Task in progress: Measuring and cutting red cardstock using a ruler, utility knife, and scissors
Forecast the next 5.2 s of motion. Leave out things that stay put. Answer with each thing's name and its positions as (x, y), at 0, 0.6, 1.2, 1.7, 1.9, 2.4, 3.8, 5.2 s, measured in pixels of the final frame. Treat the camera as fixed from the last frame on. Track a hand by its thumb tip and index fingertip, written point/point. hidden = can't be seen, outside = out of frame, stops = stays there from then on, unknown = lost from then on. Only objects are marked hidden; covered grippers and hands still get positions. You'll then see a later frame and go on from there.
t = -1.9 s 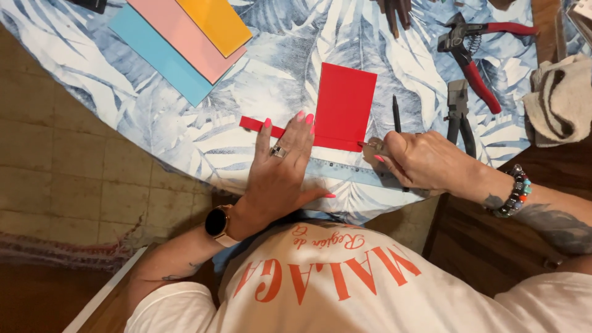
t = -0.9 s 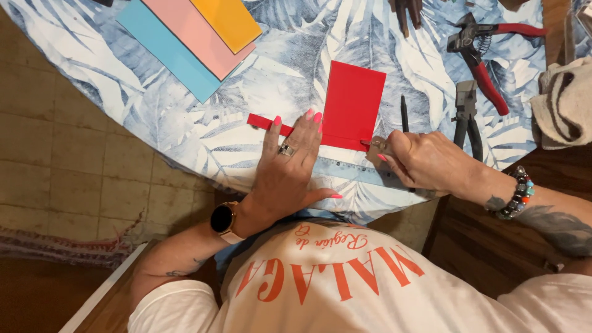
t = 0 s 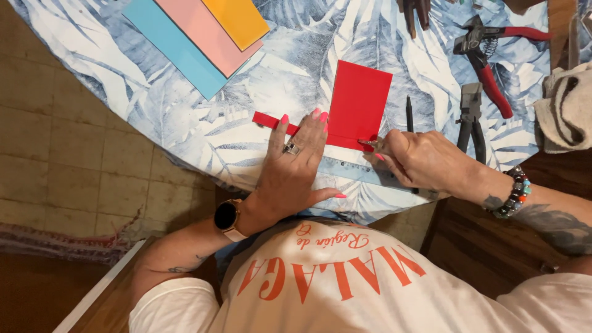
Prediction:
red rectangular sheet: (359, 105) (359, 105) (359, 105) (359, 105) (359, 105) (359, 105) (359, 105) (395, 103)
cutter with translucent handle: (388, 145) (384, 145) (375, 143) (368, 141) (365, 139) (411, 110) (454, 78) (448, 82)
left hand: (346, 194)/(327, 127) (345, 193)/(325, 129) (341, 193)/(322, 128) (340, 192)/(322, 129) (338, 192)/(322, 130) (347, 196)/(323, 130) (340, 212)/(348, 185) (400, 151)/(363, 90)
right hand: (382, 157)/(394, 150) (378, 155)/(391, 147) (368, 155)/(380, 143) (360, 153)/(372, 141) (355, 153)/(367, 141) (413, 123)/(420, 130) (465, 124)/(478, 89) (474, 150)/(499, 154)

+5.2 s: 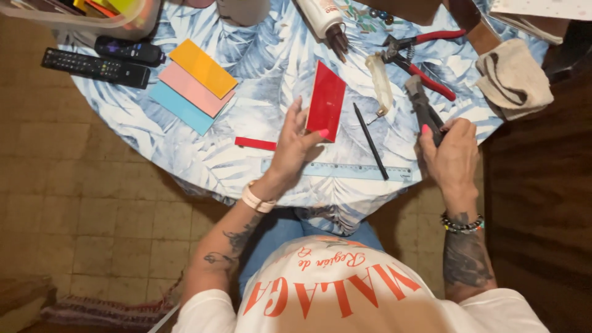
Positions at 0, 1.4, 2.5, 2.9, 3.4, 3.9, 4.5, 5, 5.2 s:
red rectangular sheet: (326, 102) (306, 101) (305, 102) (305, 103) (304, 103) (302, 98) (311, 90) stops
black-handled pliers: (425, 111) (340, 150) (338, 151) (337, 150) (335, 150) (338, 146) stops
left hand: (328, 129)/(300, 98) (277, 139)/(275, 111) (276, 140)/(273, 112) (276, 141)/(273, 113) (275, 142)/(272, 113) (258, 108)/(269, 124) (275, 85)/(275, 102) stops
right hand: (423, 128)/(446, 126) (367, 164)/(364, 167) (362, 165)/(362, 168) (364, 164)/(364, 167) (361, 164)/(355, 166) (365, 161)/(369, 158) (363, 159)/(371, 154) stops

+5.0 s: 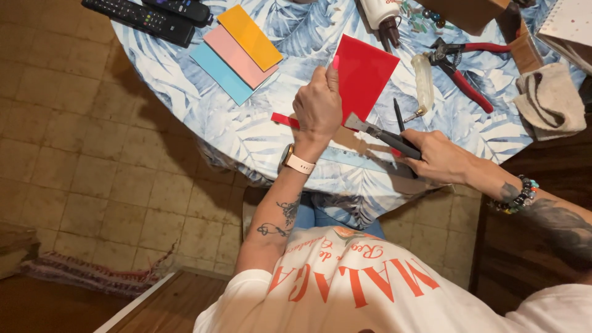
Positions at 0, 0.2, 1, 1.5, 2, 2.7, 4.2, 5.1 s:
red rectangular sheet: (362, 81) (362, 82) (362, 85) (363, 86) (363, 85) (366, 88) (314, 74) (326, 122)
black-handled pliers: (385, 137) (385, 137) (386, 140) (387, 139) (387, 138) (393, 139) (364, 130) (388, 130)
left hand: (335, 68)/(328, 88) (336, 68)/(329, 88) (337, 68)/(333, 88) (337, 68)/(333, 89) (337, 67)/(334, 89) (339, 68)/(339, 91) (312, 102)/(297, 85) (325, 77)/(323, 94)
right hand: (400, 156)/(404, 153) (399, 157)/(406, 154) (406, 161)/(400, 153) (407, 162)/(401, 153) (409, 163)/(403, 153) (413, 161)/(406, 150) (366, 161)/(361, 167) (407, 154)/(395, 150)

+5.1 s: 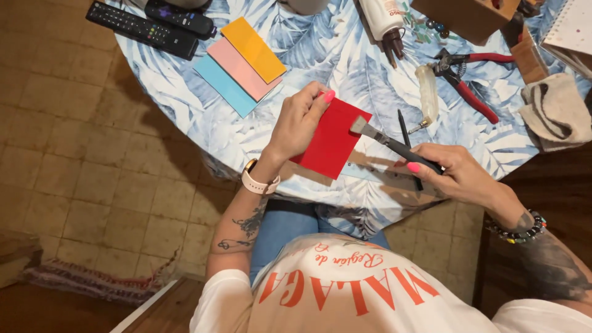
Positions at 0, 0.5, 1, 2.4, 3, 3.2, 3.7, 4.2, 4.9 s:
red rectangular sheet: (330, 137) (332, 142) (333, 143) (331, 144) (337, 142) (336, 140) (335, 150) stops
left hand: (329, 93)/(327, 108) (330, 97)/(328, 114) (332, 98)/(331, 114) (331, 98)/(329, 116) (342, 113)/(342, 113) (343, 97)/(340, 111) (379, 93)/(353, 111) (373, 95)/(351, 115) (373, 95)/(351, 113)
right hand: (412, 168)/(399, 164) (413, 167)/(402, 164) (413, 167)/(401, 163) (409, 166)/(409, 170) (416, 172)/(419, 166) (414, 173)/(415, 167) (411, 176)/(411, 170) stops

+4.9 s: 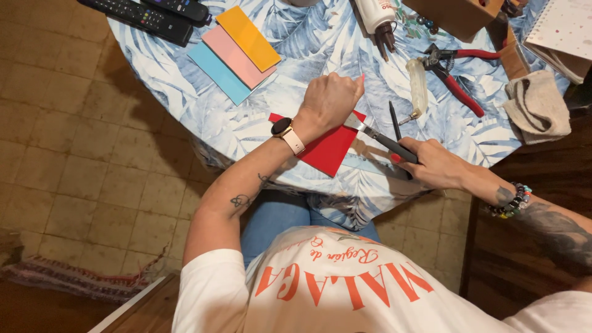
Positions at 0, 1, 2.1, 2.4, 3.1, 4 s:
red rectangular sheet: (329, 139) (331, 138) (329, 145) (326, 153) (361, 75) (373, 76)
black-handled pliers: (383, 140) (384, 140) (385, 144) (403, 145) (404, 156) (389, 146)
left hand: (366, 81)/(345, 101) (369, 81)/(346, 100) (343, 125)/(345, 121) (337, 127)/(335, 130) (337, 101)/(331, 93) (351, 108)/(342, 94)
right hand: (402, 163)/(398, 159) (403, 166)/(399, 162) (393, 167)/(404, 163) (425, 163)/(407, 165) (412, 181)/(396, 173) (397, 170)/(403, 182)

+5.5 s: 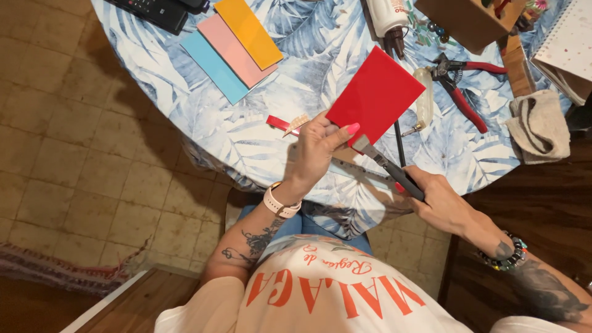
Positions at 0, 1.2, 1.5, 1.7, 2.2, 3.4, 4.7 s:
red rectangular sheet: (374, 98) (363, 75) (340, 67) (309, 68) (345, 61) (345, 51) (345, 51)
black-handled pliers: (388, 166) (408, 163) (478, 128) (474, 128) (466, 128) stops
narrow red shard with beige back: (296, 124) (296, 124) (296, 124) (296, 124) (296, 124) (340, 57) (328, 58)
curved red shard with beige back: hidden (350, 147) (350, 147) (350, 147) (350, 147) (372, 59) (373, 54)
left hand: (360, 125)/(355, 109) (337, 97)/(345, 91) (309, 93)/(314, 77) (287, 81)/(292, 84) (325, 64)/(301, 79) (343, 49)/(349, 39) (315, 19)/(354, 43)
right hand: (408, 198)/(397, 177) (423, 188)/(418, 182) (463, 154)/(460, 157) (460, 153)/(461, 154) (455, 155)/(468, 157) (365, 73)/(371, 57) (373, 72)/(384, 58)

